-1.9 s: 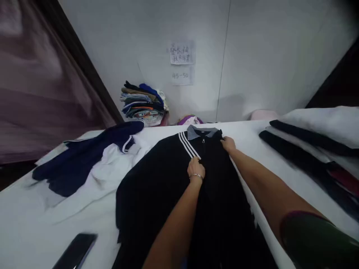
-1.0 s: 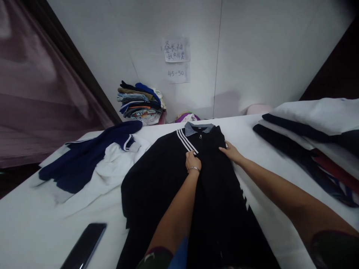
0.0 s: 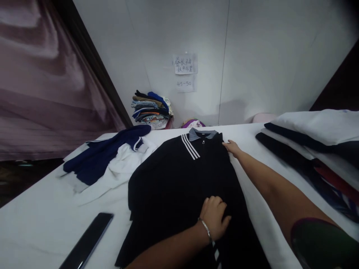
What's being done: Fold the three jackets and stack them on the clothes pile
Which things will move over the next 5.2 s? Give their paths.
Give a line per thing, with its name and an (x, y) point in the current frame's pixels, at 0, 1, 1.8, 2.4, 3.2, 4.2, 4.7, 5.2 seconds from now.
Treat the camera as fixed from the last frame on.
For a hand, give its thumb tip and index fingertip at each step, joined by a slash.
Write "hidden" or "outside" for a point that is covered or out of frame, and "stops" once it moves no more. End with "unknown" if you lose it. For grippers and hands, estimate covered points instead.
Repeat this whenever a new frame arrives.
right hand: (222, 143)/(226, 140) (216, 140)/(218, 137) (220, 151)/(221, 142) (213, 141)/(215, 137) (220, 132)/(216, 134) (243, 243)/(237, 209) (245, 230)/(237, 212) (213, 169)/(215, 159)

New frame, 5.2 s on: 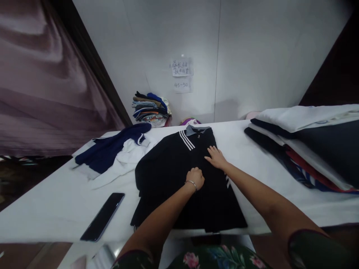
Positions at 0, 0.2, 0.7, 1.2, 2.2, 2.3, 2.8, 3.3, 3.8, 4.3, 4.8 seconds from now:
left hand: (201, 174)/(202, 175) (200, 157)/(199, 156) (196, 148)/(196, 149) (199, 150)/(197, 147) (219, 206)/(216, 190) (223, 217)/(219, 197) (228, 235)/(224, 210) (213, 206)/(213, 199) (202, 167)/(196, 161) stops
right hand: (206, 157)/(208, 149) (202, 159)/(204, 151) (198, 158)/(199, 152) (203, 150)/(206, 146) (210, 183)/(211, 173) (213, 188)/(213, 177) (232, 210)/(230, 195) (216, 205)/(215, 191) (216, 206)/(215, 191) (208, 187)/(205, 174) (203, 179)/(204, 170)

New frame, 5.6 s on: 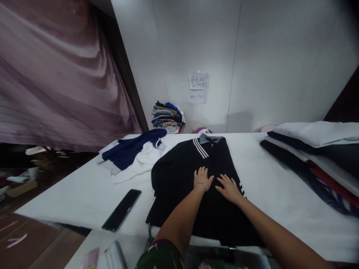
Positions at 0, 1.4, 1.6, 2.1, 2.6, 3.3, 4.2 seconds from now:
black jacket with gray collar and white stripes: (200, 187) (199, 189) (197, 186) (200, 187) (206, 189) (207, 187) (208, 186)
left hand: (213, 175)/(207, 168) (212, 176)/(207, 169) (211, 176)/(206, 169) (213, 176)/(208, 169) (214, 175)/(208, 168) (160, 183)/(156, 183) (207, 204)/(206, 201)
right hand: (216, 185)/(216, 177) (215, 150)/(219, 144) (213, 148)/(218, 143) (213, 151)/(216, 147) (213, 167)/(214, 160) (221, 190)/(221, 180) (222, 189)/(221, 180)

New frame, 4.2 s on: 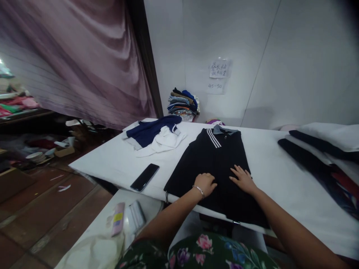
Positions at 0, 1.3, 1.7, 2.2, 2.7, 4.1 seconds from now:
black jacket with gray collar and white stripes: (218, 172) (210, 167) (212, 167) (214, 167) (214, 167) (218, 170)
left hand: (216, 185)/(215, 183) (215, 187)/(215, 188) (222, 194)/(222, 186) (233, 201)/(234, 197) (243, 223)/(242, 210) (200, 179)/(198, 172)
right hand: (230, 177)/(230, 169) (227, 181)/(226, 171) (230, 190)/(228, 180) (241, 200)/(238, 187) (253, 192)/(248, 184) (231, 204)/(228, 192)

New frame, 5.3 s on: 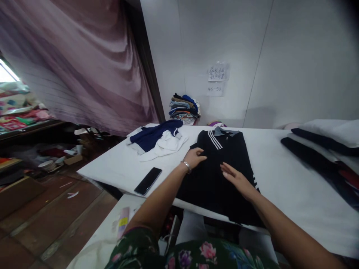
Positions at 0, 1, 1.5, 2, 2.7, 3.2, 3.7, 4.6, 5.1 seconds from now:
black jacket with gray collar and white stripes: (220, 173) (218, 174) (230, 174) (232, 172) (233, 173) (232, 170) (232, 171) (230, 173) (231, 174)
left hand: (205, 158)/(204, 153) (179, 179)/(180, 177) (225, 190)/(226, 184) (234, 198)/(236, 193) (238, 202)/(238, 195) (227, 203)/(229, 203) (213, 185)/(210, 177) (209, 191)/(207, 183) (209, 186)/(201, 175)
right hand: (224, 174)/(222, 163) (234, 114)/(233, 111) (266, 96)/(263, 96) (268, 99)/(270, 99) (230, 139)/(223, 137) (218, 185)/(217, 182) (217, 188)/(214, 191) (228, 175)/(228, 168) (245, 162)/(249, 157)

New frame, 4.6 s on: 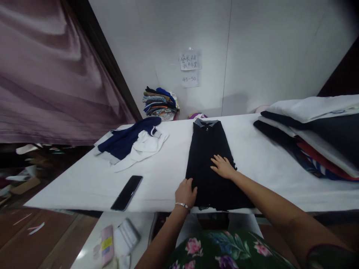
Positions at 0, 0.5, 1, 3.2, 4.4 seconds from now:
left hand: (194, 188)/(192, 179) (194, 183)/(186, 173) (190, 186)/(189, 172) (177, 148)/(179, 145) (184, 155)/(183, 152)
right hand: (211, 167)/(210, 159) (226, 151)/(228, 145) (226, 153)/(226, 145) (286, 174)/(294, 166) (275, 151)/(275, 148)

